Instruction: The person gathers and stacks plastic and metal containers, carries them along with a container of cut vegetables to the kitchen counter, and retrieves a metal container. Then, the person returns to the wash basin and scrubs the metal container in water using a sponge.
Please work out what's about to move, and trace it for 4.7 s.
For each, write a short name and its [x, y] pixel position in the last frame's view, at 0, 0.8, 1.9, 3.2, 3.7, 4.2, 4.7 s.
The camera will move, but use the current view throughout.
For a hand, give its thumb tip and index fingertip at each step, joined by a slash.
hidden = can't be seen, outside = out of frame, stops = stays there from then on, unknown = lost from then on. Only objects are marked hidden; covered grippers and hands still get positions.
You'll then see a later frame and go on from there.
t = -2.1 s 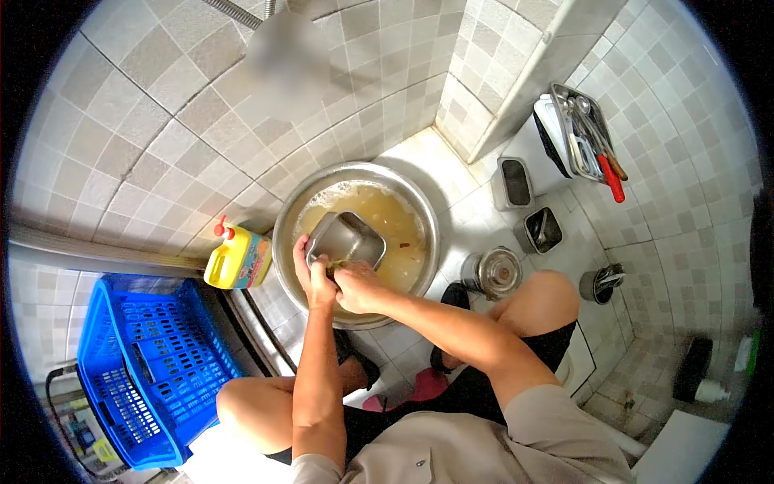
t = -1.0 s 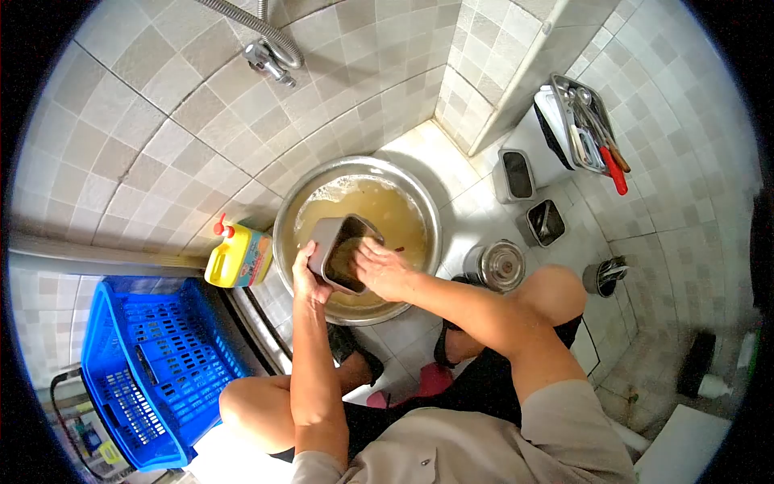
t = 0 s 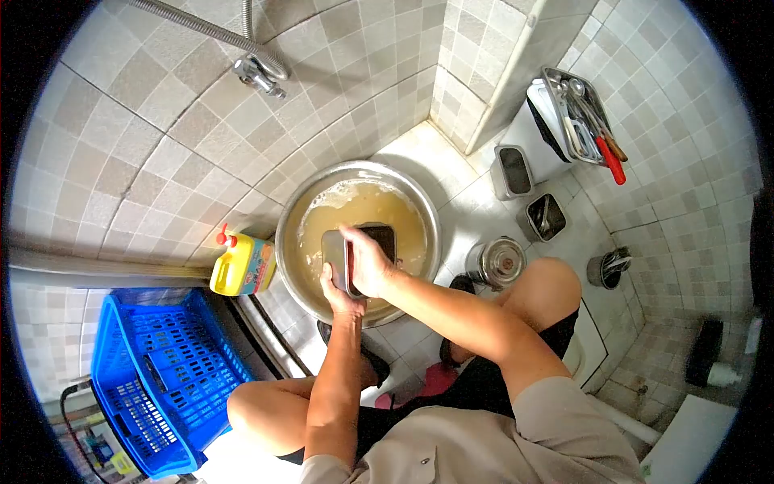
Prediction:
square stainless steel container: [356, 258] [353, 255] [339, 257] [339, 238] [326, 232] [325, 225] [312, 167]
yellow and silver scrubbing sponge: hidden hidden hidden [389, 256] [390, 250] [386, 206] [234, 74]
left hand: [322, 263]/[341, 249] [315, 258]/[331, 250] [302, 242]/[316, 237] [315, 240]/[335, 227] [308, 235]/[298, 229] [333, 225]/[285, 191] [308, 155]/[266, 129]
right hand: [343, 224]/[328, 237] [331, 300]/[340, 289] [367, 274]/[359, 252] [387, 251]/[388, 246] [388, 245]/[390, 243] [371, 197]/[377, 190] [231, 83]/[244, 69]

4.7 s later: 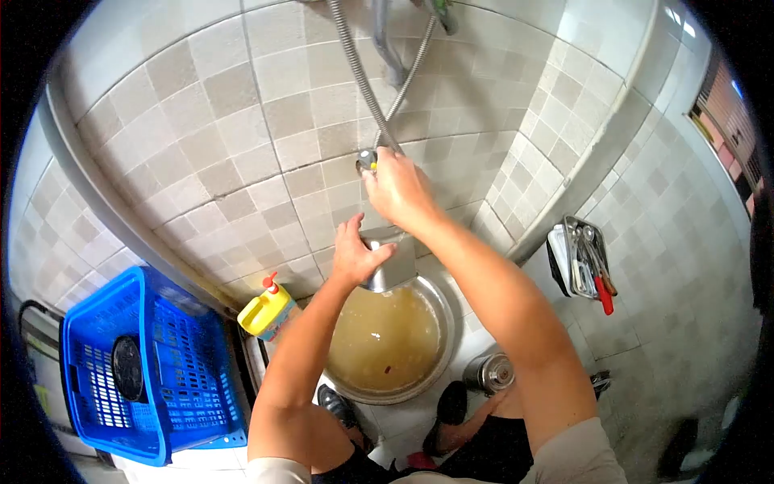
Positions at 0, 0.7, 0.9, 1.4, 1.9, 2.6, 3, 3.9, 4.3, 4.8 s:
square stainless steel container: [389, 259] [398, 231] [398, 232] [389, 243] [386, 239] [389, 235] [402, 244] [377, 266] [397, 279] [384, 300]
yellow and silver scrubbing sponge: [374, 167] [371, 164] [375, 165] [435, 264] [426, 262] [430, 258] [427, 250] [405, 305] [427, 274] hidden
left hand: [392, 249]/[360, 214] [399, 215]/[376, 210] [396, 216]/[376, 213] [363, 211]/[376, 226] [356, 221]/[377, 232] [351, 220]/[370, 235] [373, 231]/[387, 239] [362, 244]/[365, 234] [370, 267]/[371, 273] [356, 292]/[352, 298]
right hand: [372, 174]/[380, 167] [380, 168]/[377, 164] [383, 171]/[379, 164] [423, 244]/[433, 235] [414, 245]/[414, 246] [418, 245]/[422, 245] [421, 253]/[434, 240] [387, 291]/[389, 292] [424, 283]/[428, 277] [419, 294]/[418, 292]

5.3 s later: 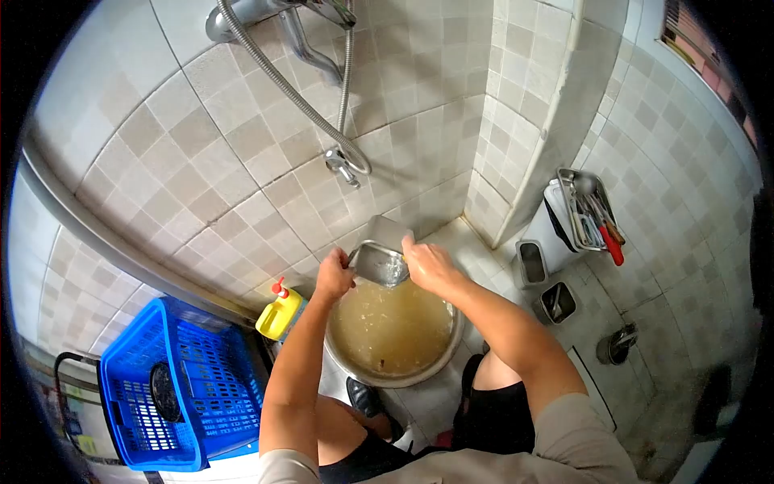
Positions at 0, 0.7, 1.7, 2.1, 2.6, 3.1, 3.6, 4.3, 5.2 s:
square stainless steel container: [381, 253] [382, 236] [372, 217] [382, 216] [342, 296] [341, 306] [349, 261] [373, 252] [371, 255]
yellow and silver scrubbing sponge: hidden hidden [394, 211] [415, 221] [346, 191] [380, 221] [406, 280] [426, 287] [425, 287]
left hand: [351, 272]/[347, 267] [353, 255]/[348, 252] [366, 238]/[370, 248] [361, 221]/[354, 224] [318, 282]/[315, 284] [314, 302]/[309, 302] [322, 277]/[317, 275] [343, 285]/[335, 276] [339, 288]/[333, 276]
right hand: [419, 258]/[415, 250] [418, 241]/[416, 235] [392, 212]/[392, 196] [412, 224]/[415, 207] [348, 196]/[350, 158] [358, 217]/[353, 197] [385, 284]/[399, 281] [417, 281]/[426, 282] [416, 283]/[424, 281]

